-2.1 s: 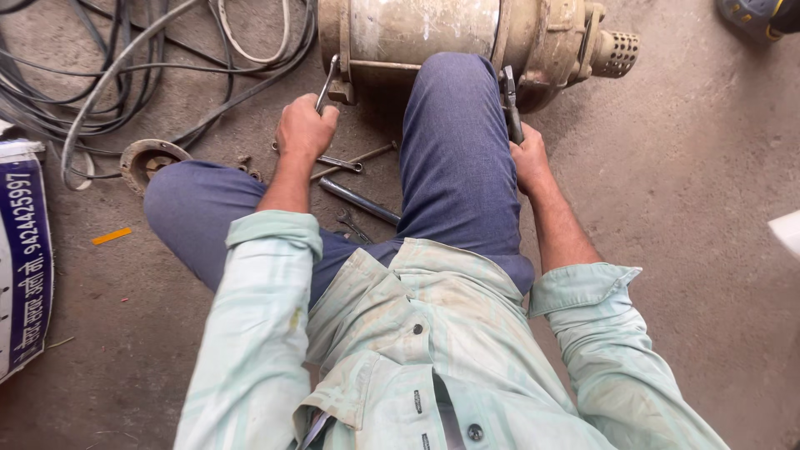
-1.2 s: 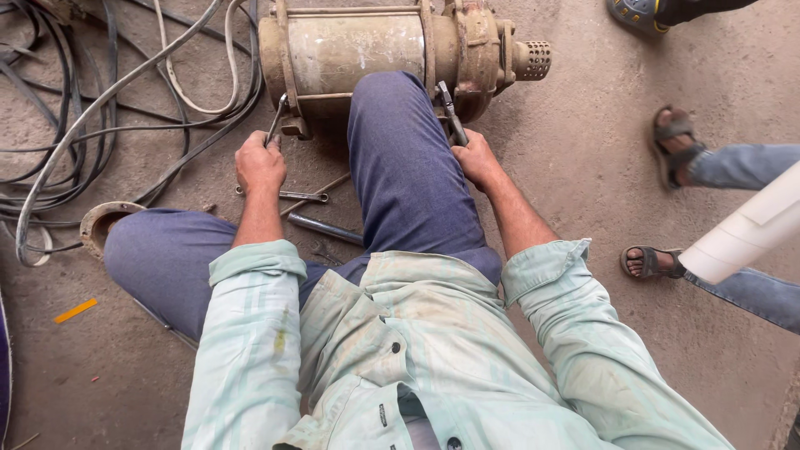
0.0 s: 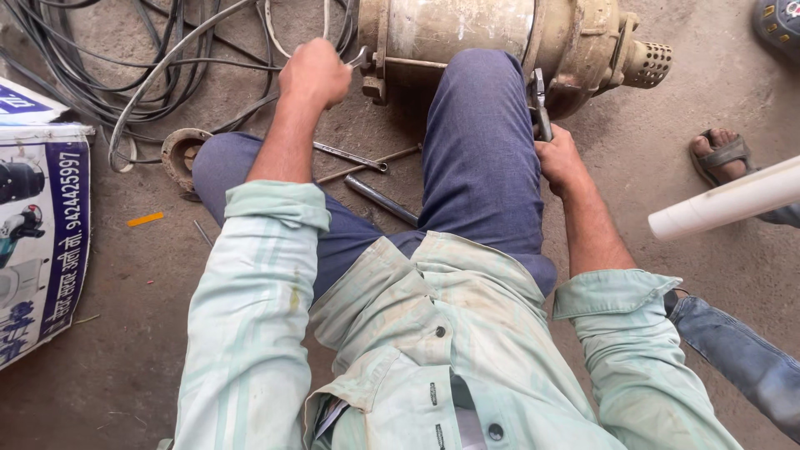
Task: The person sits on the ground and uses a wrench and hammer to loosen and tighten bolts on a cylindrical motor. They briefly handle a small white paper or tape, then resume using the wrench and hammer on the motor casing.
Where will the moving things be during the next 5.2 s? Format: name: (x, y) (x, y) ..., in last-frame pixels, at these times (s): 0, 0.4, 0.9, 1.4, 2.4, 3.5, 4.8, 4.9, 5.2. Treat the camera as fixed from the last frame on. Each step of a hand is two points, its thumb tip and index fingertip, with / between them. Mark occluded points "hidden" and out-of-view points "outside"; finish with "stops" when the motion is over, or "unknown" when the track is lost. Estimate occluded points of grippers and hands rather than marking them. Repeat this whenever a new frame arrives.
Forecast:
silver open-ended wrench: (348, 66) (363, 70) (356, 74) (360, 82) (369, 59) (354, 88) (363, 66) (357, 75) (352, 88)
left hand: (345, 72)/(330, 74) (354, 90)/(344, 85) (342, 95)/(341, 91) (357, 103)/(353, 96) (360, 85)/(350, 78) (358, 102)/(351, 107) (364, 71)/(345, 83) (359, 79)/(340, 92) (349, 111)/(333, 128)

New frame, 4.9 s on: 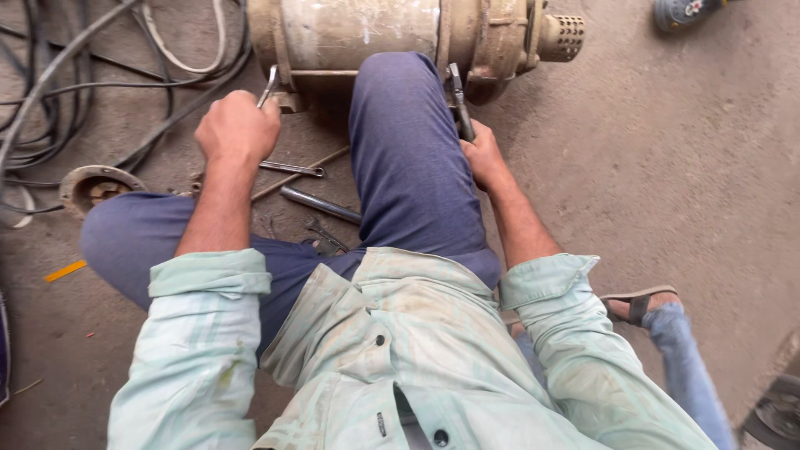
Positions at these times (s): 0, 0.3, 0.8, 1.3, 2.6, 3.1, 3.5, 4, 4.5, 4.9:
silver open-ended wrench: (265, 95) (266, 104) (268, 102) (242, 69) (259, 76) (275, 71) (274, 85) (274, 99) (225, 80) (263, 73)
dark metal pliers: (461, 105) (461, 106) (454, 99) (457, 84) (466, 96) (466, 97) (465, 104) (463, 103) (463, 87) (462, 88)
left hand: (268, 101)/(251, 114) (267, 130)/(254, 149) (277, 118)/(263, 127) (248, 77)/(249, 85) (248, 95)/(247, 87) (266, 97)/(263, 100) (281, 107)/(266, 104) (279, 130)/(267, 121) (230, 85)/(227, 99) (263, 81)/(261, 93)
right hand: (453, 139)/(451, 133) (458, 147)/(457, 142) (452, 138)/(451, 133) (450, 118)/(445, 113) (457, 132)/(453, 124) (459, 134)/(458, 129) (457, 138)/(454, 130) (451, 133)/(449, 123) (458, 124)/(453, 119) (453, 123)/(449, 114)

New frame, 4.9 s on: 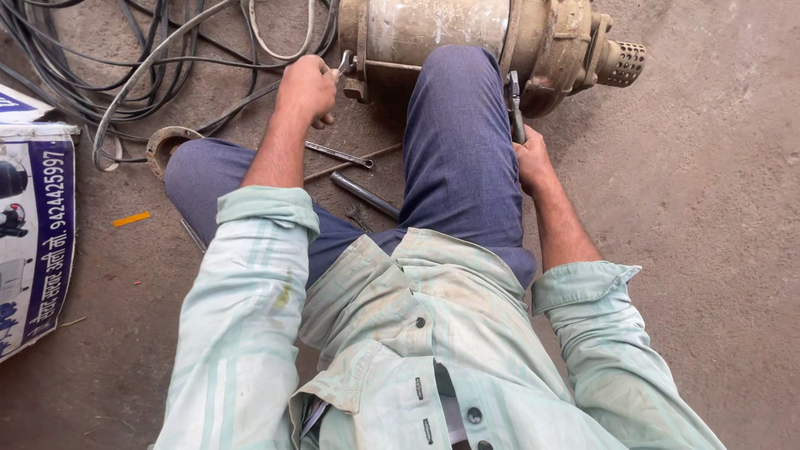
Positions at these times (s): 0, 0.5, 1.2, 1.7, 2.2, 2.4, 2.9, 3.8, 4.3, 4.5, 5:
silver open-ended wrench: (338, 70) (345, 69) (339, 99) (341, 89) (315, 78) (328, 78) (333, 86) (342, 99) (348, 95) (351, 92) (357, 68)
dark metal pliers: (516, 110) (513, 115) (510, 133) (511, 118) (514, 112) (515, 113) (516, 115) (506, 142) (513, 125) (515, 121) (517, 155)
left hand: (337, 77)/(332, 88) (332, 77)/(327, 95) (331, 102)/(321, 111) (339, 92)/(329, 103) (314, 89)/(305, 92) (325, 88)/(315, 99) (338, 69)/(340, 67) (348, 107)/(334, 101) (352, 107)/(338, 103) (356, 101)/(342, 97) (361, 70)/(347, 74)
right hand: (502, 141)/(499, 133) (502, 150)/(499, 144) (495, 157)/(496, 153) (497, 149)/(497, 138) (503, 143)/(497, 133) (502, 148)/(499, 140) (504, 151)/(501, 144) (493, 168)/(494, 157) (497, 158)/(494, 142) (508, 160)/(501, 140) (529, 150)/(517, 144)

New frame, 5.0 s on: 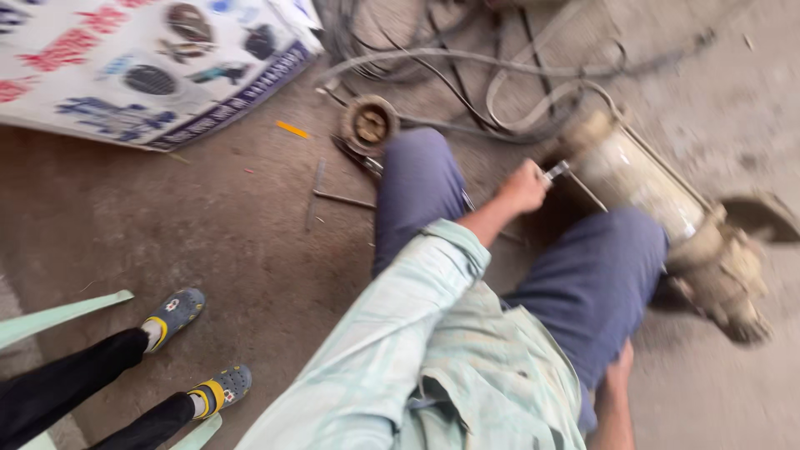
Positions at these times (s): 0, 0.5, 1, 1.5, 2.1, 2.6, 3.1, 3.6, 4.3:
silver open-ended wrench: (550, 174) (554, 173) (543, 176) (546, 176) (534, 167) (545, 171) (543, 169) (539, 175) (539, 175)
dark metal pliers: (615, 326) (597, 350) (579, 374) (600, 393) (642, 431) (642, 431) (642, 431) hidden hidden
white paper strips: hidden hidden hidden hidden hidden outside outside outside (677, 338)
left hand: (556, 178)/(540, 172) (532, 183)/(529, 173) (514, 175)/(505, 170) (519, 177)/(512, 170) (517, 170)/(506, 157) (520, 170)/(507, 154) (523, 154)/(516, 136) (525, 149)/(524, 137) (675, 327)/(677, 321)
right hand: (620, 328)/(608, 315) (595, 350)/(578, 338) (587, 370)/(601, 361) (612, 356)/(628, 350) outside outside outside outside (615, 335)/(615, 325)

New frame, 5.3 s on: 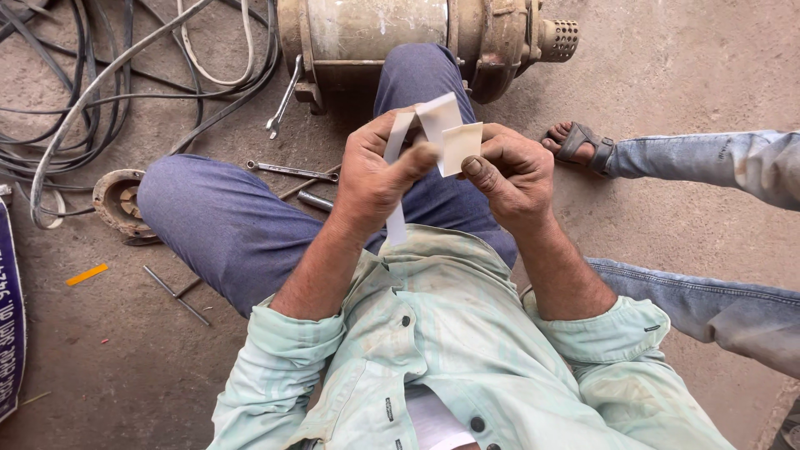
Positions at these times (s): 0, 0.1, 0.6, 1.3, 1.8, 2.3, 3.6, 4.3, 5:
white paper strips: (446, 140) (448, 143) (445, 149) (446, 153) (448, 153) stops
left hand: (428, 143)/(437, 122) (447, 152)/(443, 126) (441, 148)/(441, 138) (446, 157)/(448, 146) (448, 158)/(451, 145) (429, 140)/(443, 147) (459, 167)/(459, 147) (450, 159)/(453, 144) (448, 165)/(455, 147)
right hand: (468, 167)/(462, 166) (465, 168)/(465, 172) (473, 151)/(472, 128) (463, 148)/(461, 141) (468, 144)/(465, 137) (463, 151)/(460, 136) (471, 145)/(477, 122) (468, 145)/(467, 126) (466, 153)/(473, 138)

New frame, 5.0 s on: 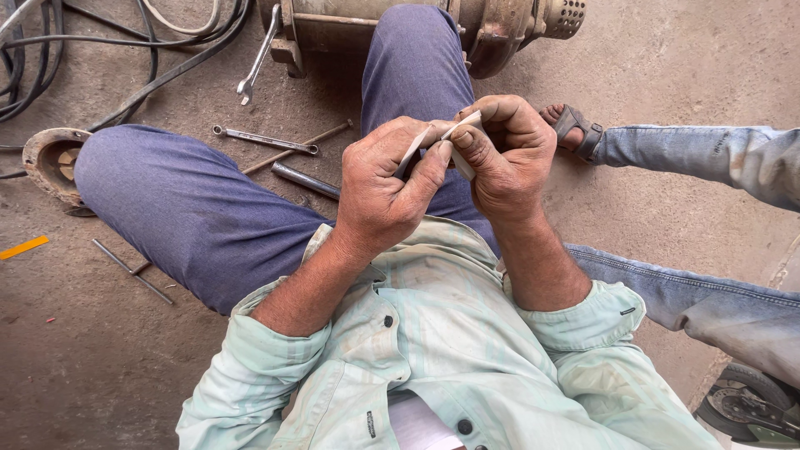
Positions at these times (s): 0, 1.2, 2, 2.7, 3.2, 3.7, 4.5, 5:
white paper strips: (455, 136) (456, 142) (505, 118) (515, 119) (515, 115) (546, 88) (652, 66) (640, 60)
left hand: (446, 149)/(456, 128) (436, 145)/(447, 132) (493, 116)/(502, 102) (503, 120)/(515, 104) (500, 118)/(511, 102) (566, 95)/(577, 86) (637, 49)/(660, 41) (643, 16)/(655, 18)
right hand: (465, 134)/(473, 118) (457, 136)/(466, 126) (514, 100)/(518, 92) (520, 108)/(526, 93) (518, 106)/(523, 91) (584, 83)/(584, 75) (706, 55)/(697, 41) (683, 41)/(682, 21)

